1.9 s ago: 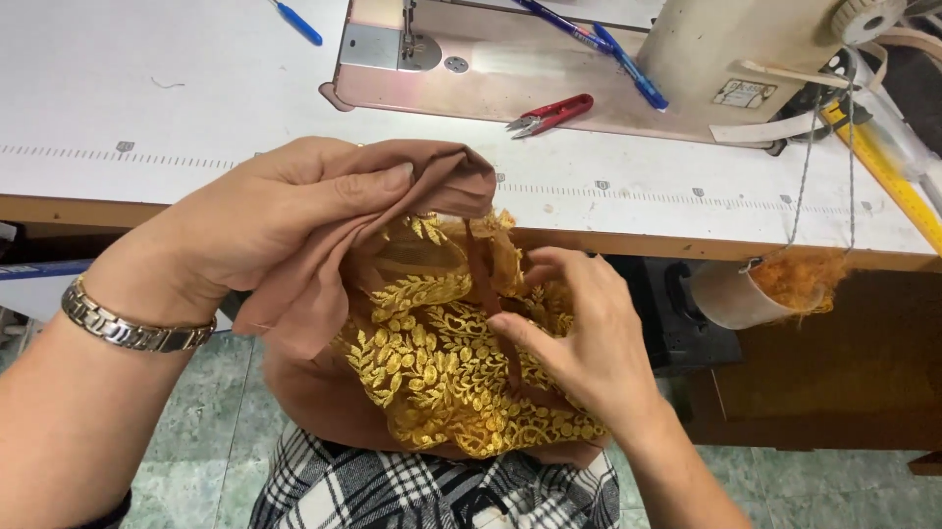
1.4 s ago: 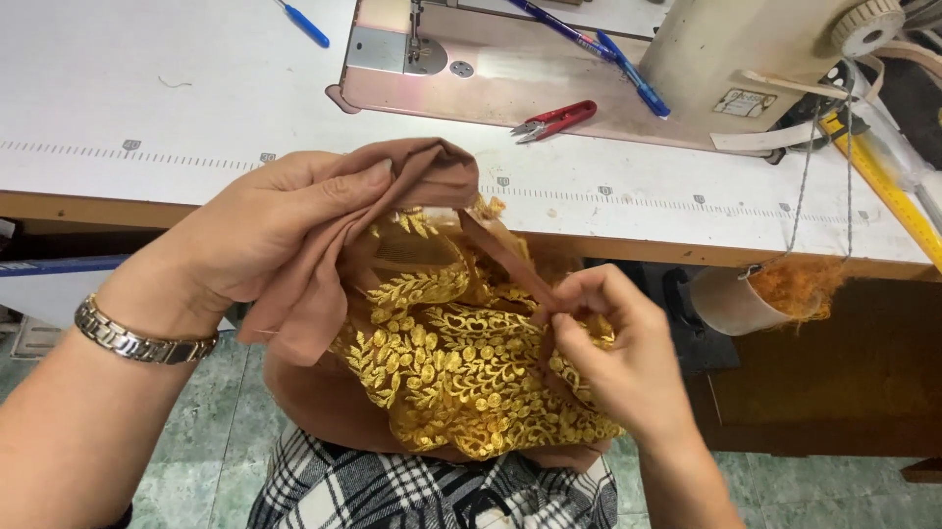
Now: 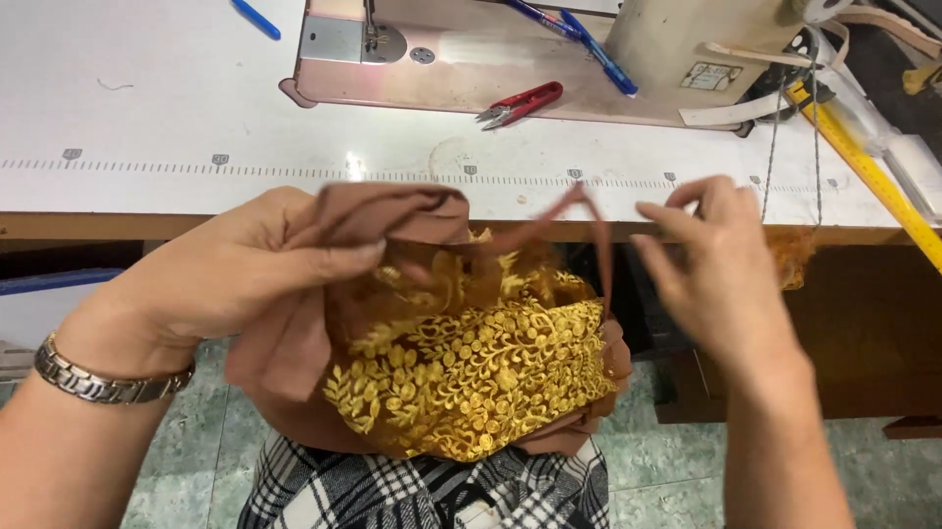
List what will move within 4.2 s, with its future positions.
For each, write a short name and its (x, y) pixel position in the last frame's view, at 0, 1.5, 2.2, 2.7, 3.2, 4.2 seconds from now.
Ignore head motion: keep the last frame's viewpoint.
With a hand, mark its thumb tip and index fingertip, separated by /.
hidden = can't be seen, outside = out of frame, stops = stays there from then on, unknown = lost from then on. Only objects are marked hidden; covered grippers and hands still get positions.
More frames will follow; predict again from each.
brown garment with gold embroidered lace: (442, 338) (465, 343) (517, 324) (506, 319) (459, 363) (441, 372)
left hand: (382, 254)/(446, 222) (443, 218)/(494, 226) (467, 235)/(486, 240) (457, 174)/(510, 150) (367, 441)/(392, 443) (380, 348)/(377, 291)
right hand: (638, 247)/(636, 207) (607, 353)/(594, 286) (724, 206)/(660, 237) (705, 195)/(662, 241) (607, 386)/(575, 391) (502, 279)/(506, 264)

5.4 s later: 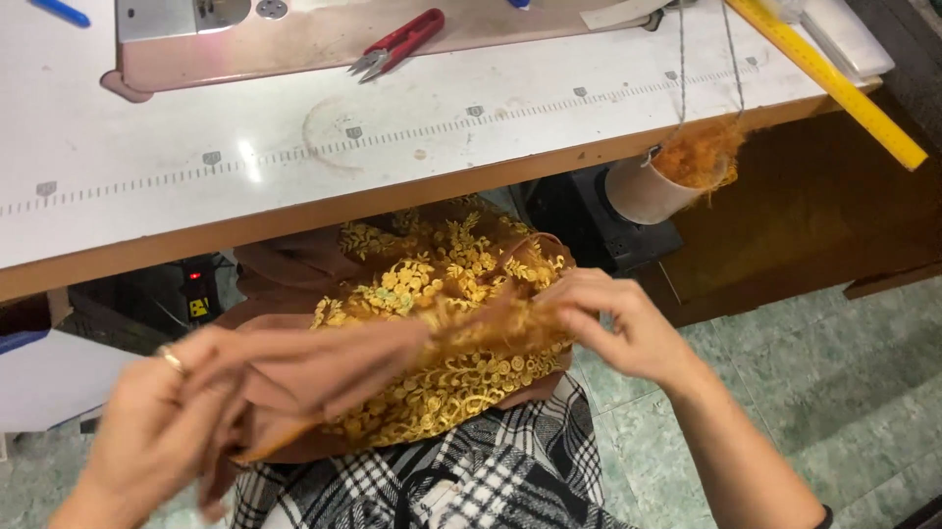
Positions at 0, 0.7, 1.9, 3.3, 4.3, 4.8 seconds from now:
brown garment with gold embroidered lace: (419, 338) (436, 334) (439, 340) (393, 343) (389, 335) (393, 331)
left hand: (236, 372)/(282, 341) (368, 309)/(349, 251) (362, 282)/(400, 260) (100, 265)/(92, 258) (144, 149)/(138, 42) (211, 194)/(196, 73)
right hand: (556, 311)/(536, 326) (584, 234)/(570, 235) (535, 240)/(526, 214) (498, 275)/(488, 261) (547, 192)/(557, 238) (546, 259)/(554, 266)

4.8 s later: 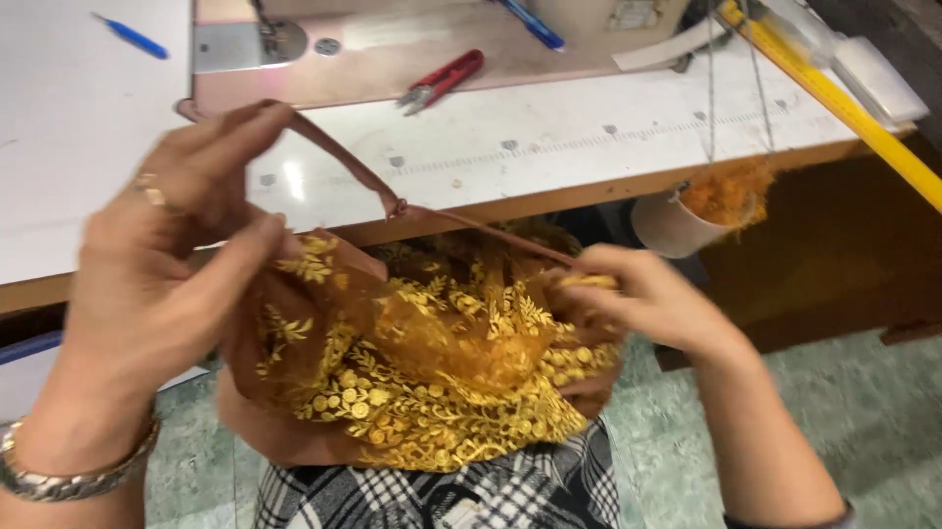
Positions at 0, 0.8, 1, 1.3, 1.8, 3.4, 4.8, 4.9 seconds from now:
brown garment with gold embroidered lace: (427, 353) (364, 422) (388, 404) (409, 375) (400, 385) (317, 338) (344, 326) (352, 325)
left hand: (279, 220)/(278, 116) (395, 299)/(398, 289) (297, 292)/(300, 259) (327, 411)/(285, 371) (334, 373)/(343, 280) unknown
right hand: (574, 289)/(582, 297) (409, 367)/(413, 243) (422, 259)/(406, 259) (513, 189)/(489, 205) (581, 148)/(533, 196) (581, 214)/(560, 219) (634, 296)/(634, 296) (629, 298)/(630, 299)

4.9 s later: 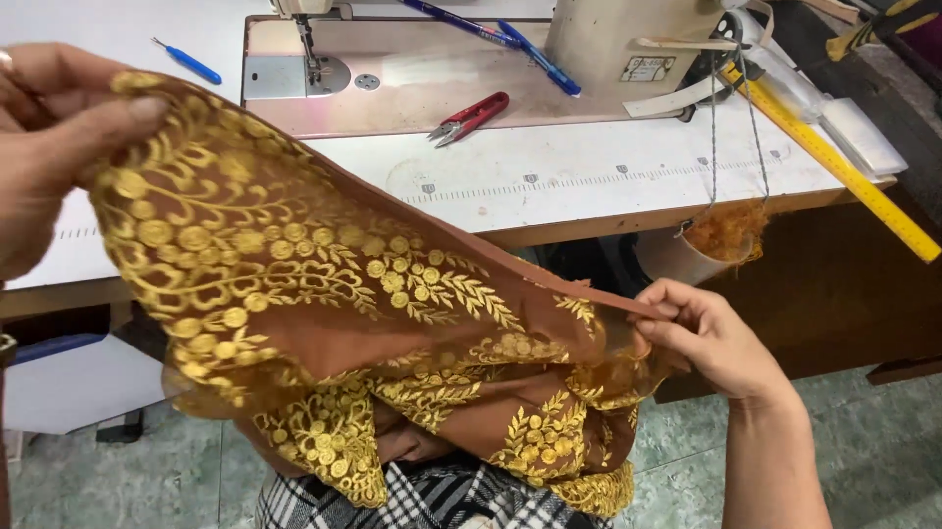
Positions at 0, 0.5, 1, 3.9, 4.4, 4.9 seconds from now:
left hand: (153, 107)/(141, 88) (164, 108)/(153, 99) (202, 127)/(205, 122) unknown
right hand: (637, 325)/(638, 326) (627, 314)/(624, 314) (594, 294)/(588, 270) (624, 329)/(621, 312) (618, 311)/(610, 301) (615, 303)/(607, 304)

